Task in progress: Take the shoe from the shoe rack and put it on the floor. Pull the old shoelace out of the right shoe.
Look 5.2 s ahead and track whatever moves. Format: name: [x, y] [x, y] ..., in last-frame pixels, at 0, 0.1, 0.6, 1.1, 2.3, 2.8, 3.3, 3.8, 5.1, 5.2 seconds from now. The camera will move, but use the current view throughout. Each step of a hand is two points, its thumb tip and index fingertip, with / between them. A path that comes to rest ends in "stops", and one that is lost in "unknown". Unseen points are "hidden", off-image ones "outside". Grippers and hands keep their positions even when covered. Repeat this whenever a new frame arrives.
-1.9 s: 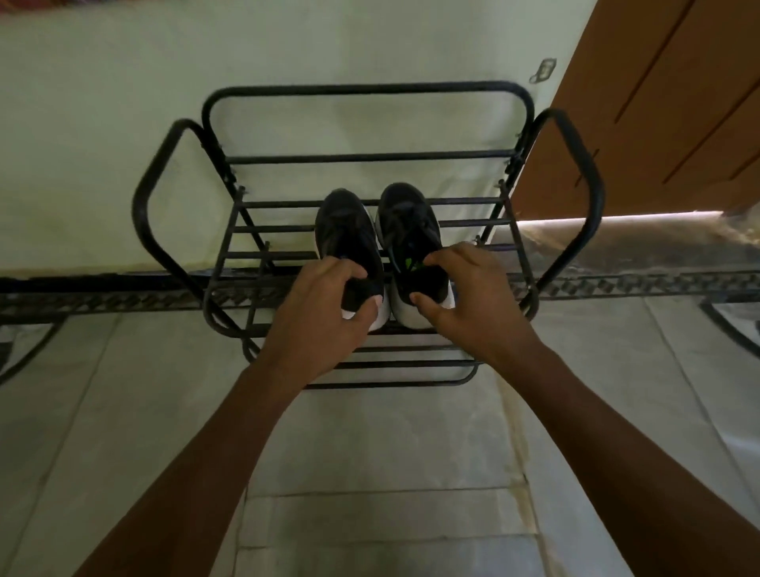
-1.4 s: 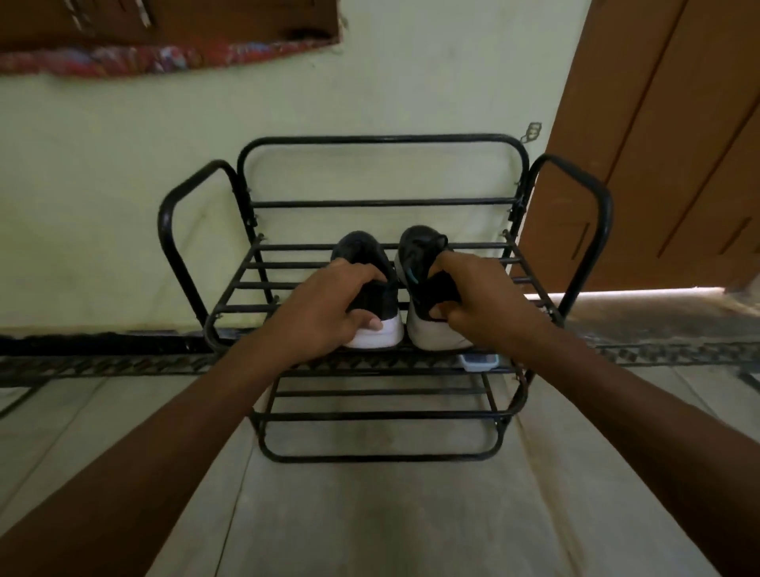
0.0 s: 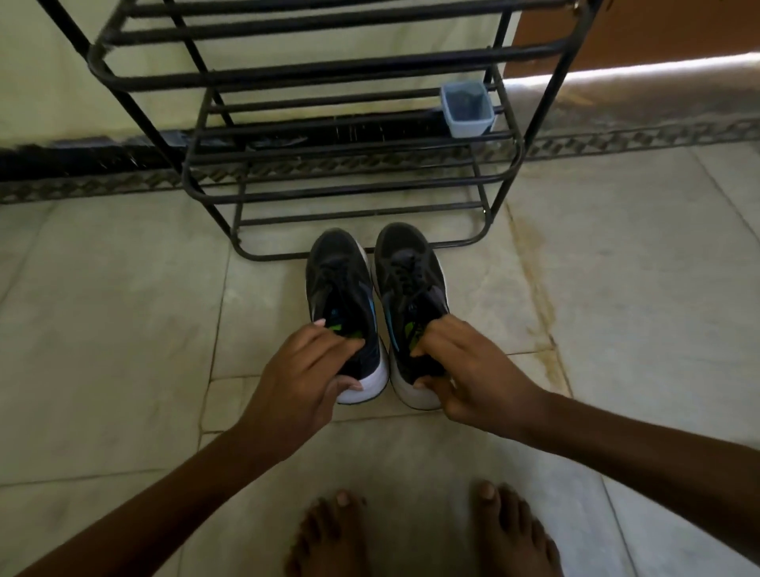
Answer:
black sneaker with white sole (left-foot): [344, 312] [347, 323] [338, 335] stops
black sneaker with white sole (right-foot): [411, 312] [409, 322] [405, 333] [410, 335] stops
black shoelace: [408, 278] [406, 292] [403, 307] [407, 309] [419, 315] [430, 317] [415, 310] [410, 311] [414, 314] [432, 313]
left hand: [359, 369]/[353, 344] [357, 375]/[354, 353] [355, 399]/[350, 373] [402, 344]/[402, 286] [404, 314]/[408, 309] [417, 312]/[421, 308] [397, 331]/[401, 293] [403, 349]/[411, 292] stops
right hand: [424, 375]/[420, 358] [422, 380]/[417, 363] [407, 400]/[404, 372] [419, 331]/[414, 318] [425, 353]/[436, 322] [425, 347]/[430, 330] [425, 324]/[427, 319] [417, 327]/[418, 321] [413, 313]/[422, 313] [425, 290]/[431, 298]

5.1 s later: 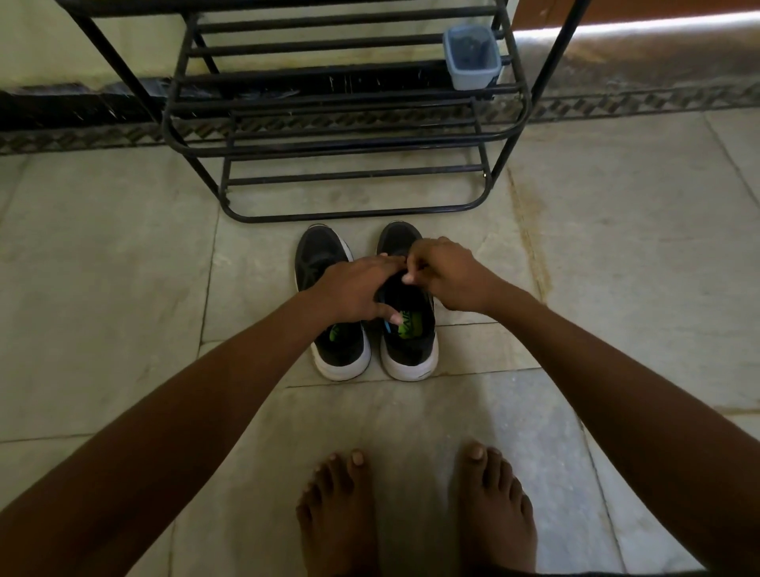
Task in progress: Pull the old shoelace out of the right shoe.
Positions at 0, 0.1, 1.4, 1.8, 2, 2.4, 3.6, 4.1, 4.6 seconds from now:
black shoelace: [408, 280] [427, 278] [435, 280] [455, 275] [448, 283] [430, 285] [422, 281] [430, 286] [422, 284]
left hand: [402, 318]/[407, 257] [401, 318]/[404, 254] [400, 319]/[404, 256] [402, 321]/[404, 260] [410, 305]/[411, 263] [411, 294]/[414, 279] [408, 266]/[407, 267] [421, 281]/[410, 279] [403, 285]/[379, 281]
right hand: [407, 277]/[416, 278] [421, 253]/[427, 261] [439, 272]/[437, 274] [490, 260]/[489, 257] [465, 275]/[467, 274] [423, 303]/[435, 302] [429, 309]/[428, 311] stops

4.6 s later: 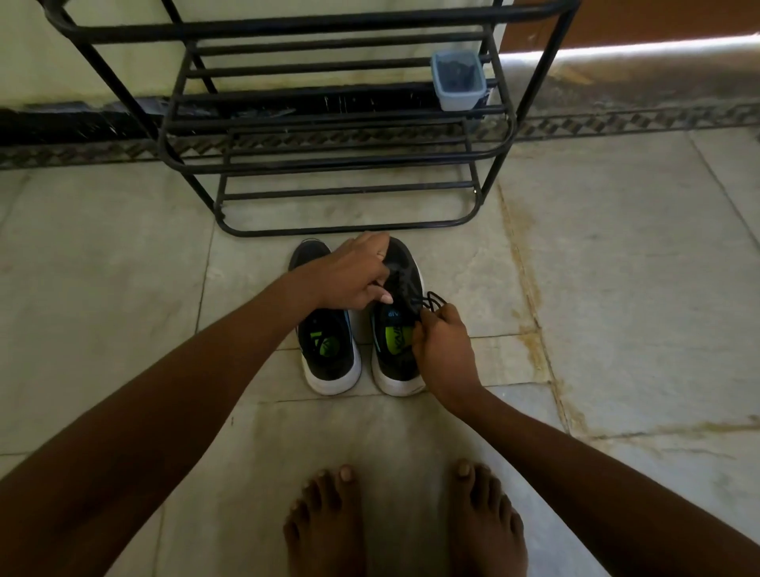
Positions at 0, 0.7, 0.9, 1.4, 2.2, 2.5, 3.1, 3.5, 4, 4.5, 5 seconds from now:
black shoelace: [411, 297] [396, 278] [398, 287] [403, 296] [410, 296] [407, 297] [410, 294] [412, 293] [420, 289] [410, 296] [414, 285]
left hand: [391, 298]/[369, 295] [383, 266]/[353, 294] [379, 294]/[363, 280] [388, 328]/[389, 248] [396, 324]/[390, 252] [397, 325]/[396, 263] [395, 329]/[391, 256] stops
right hand: [421, 322]/[417, 321] [423, 304]/[428, 307] [429, 272]/[422, 270] [400, 300]/[401, 293] [417, 290]/[401, 285] [401, 291]/[397, 290] [404, 285]/[401, 284] [404, 284]/[405, 284] [416, 277]/[411, 278] [405, 294]/[402, 287] [417, 272]/[414, 272]

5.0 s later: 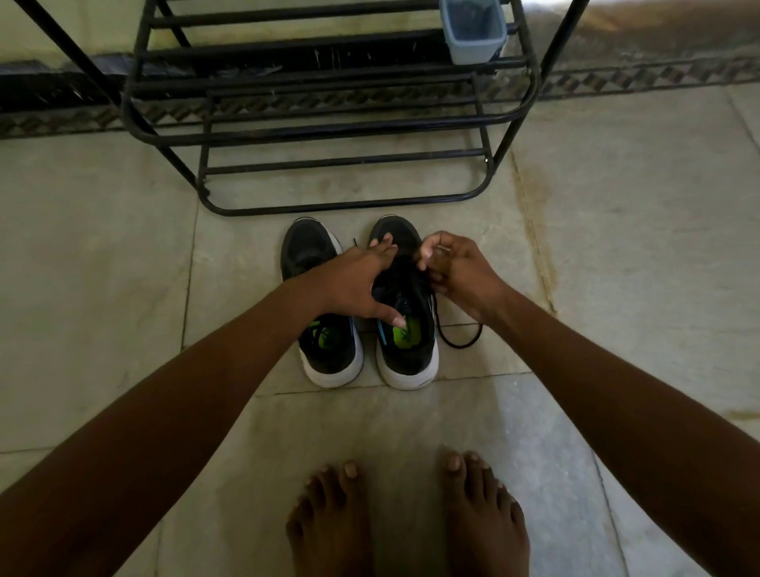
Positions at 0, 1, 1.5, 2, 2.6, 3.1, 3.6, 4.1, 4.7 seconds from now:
black shoelace: [420, 271] [427, 259] [427, 257] [430, 274] [429, 278] [449, 272] [443, 279] stops
left hand: [404, 322]/[395, 239] [403, 322]/[395, 240] [403, 322]/[395, 240] [404, 323]/[396, 240] [404, 322]/[396, 242] [402, 322]/[396, 242] [409, 282]/[409, 271] [406, 293]/[405, 289] [399, 239]/[375, 230]
right hand: [424, 256]/[420, 256] [451, 215]/[450, 221] [461, 198]/[456, 210] [430, 279]/[425, 265] [425, 270]/[426, 266] [475, 173]/[474, 191] [421, 311]/[436, 307] [430, 313]/[438, 316] [431, 315]/[443, 313]

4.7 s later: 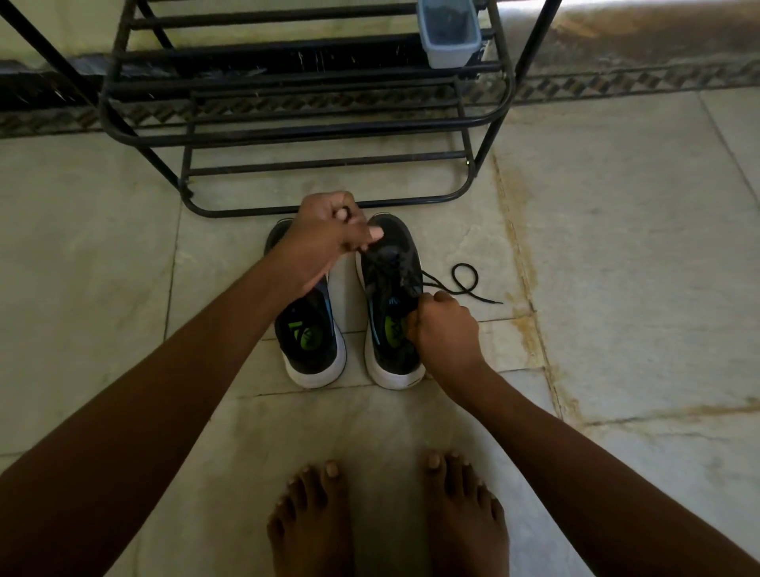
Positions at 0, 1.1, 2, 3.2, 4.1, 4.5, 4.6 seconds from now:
black shoelace: [422, 276] [416, 277] [385, 272] [390, 273] [404, 280] [418, 274] [420, 276]
left hand: [377, 239]/[352, 230] [372, 301]/[373, 307] [387, 321]/[382, 239] [388, 324]/[382, 244] [390, 331]/[382, 257] stops
right hand: [411, 314]/[424, 312] [403, 310]/[421, 312] [404, 268]/[395, 266] [419, 268]/[405, 271] [415, 294]/[413, 293] [407, 246]/[418, 271] [410, 245]/[421, 273]

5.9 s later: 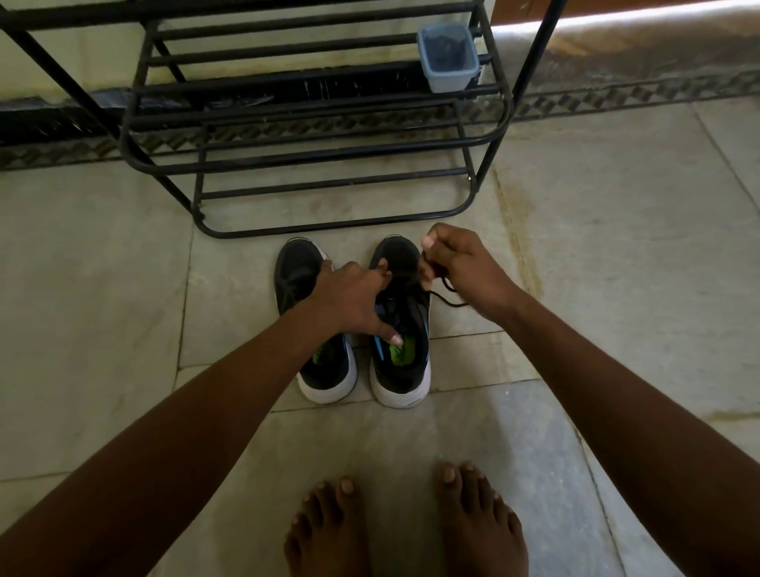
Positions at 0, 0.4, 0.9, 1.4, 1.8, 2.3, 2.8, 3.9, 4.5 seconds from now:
black shoelace: [426, 284] [443, 288] [430, 287] [455, 276] [446, 286] [442, 286] [395, 271] [411, 285] [401, 287]
left hand: [399, 343]/[389, 272] [398, 343]/[389, 271] [400, 342]/[389, 269] [409, 329]/[391, 274] [393, 299]/[397, 301] [404, 301]/[398, 298] [355, 228]/[342, 218] [386, 275]/[379, 236] [382, 291]/[389, 278]
right hand: [424, 243]/[426, 263] [451, 241]/[465, 257] [429, 271]/[435, 281] [470, 224]/[481, 250] [407, 331]/[415, 314] [426, 331]/[436, 326] [425, 340]/[436, 329] [420, 331]/[432, 319] [420, 294]/[412, 288]

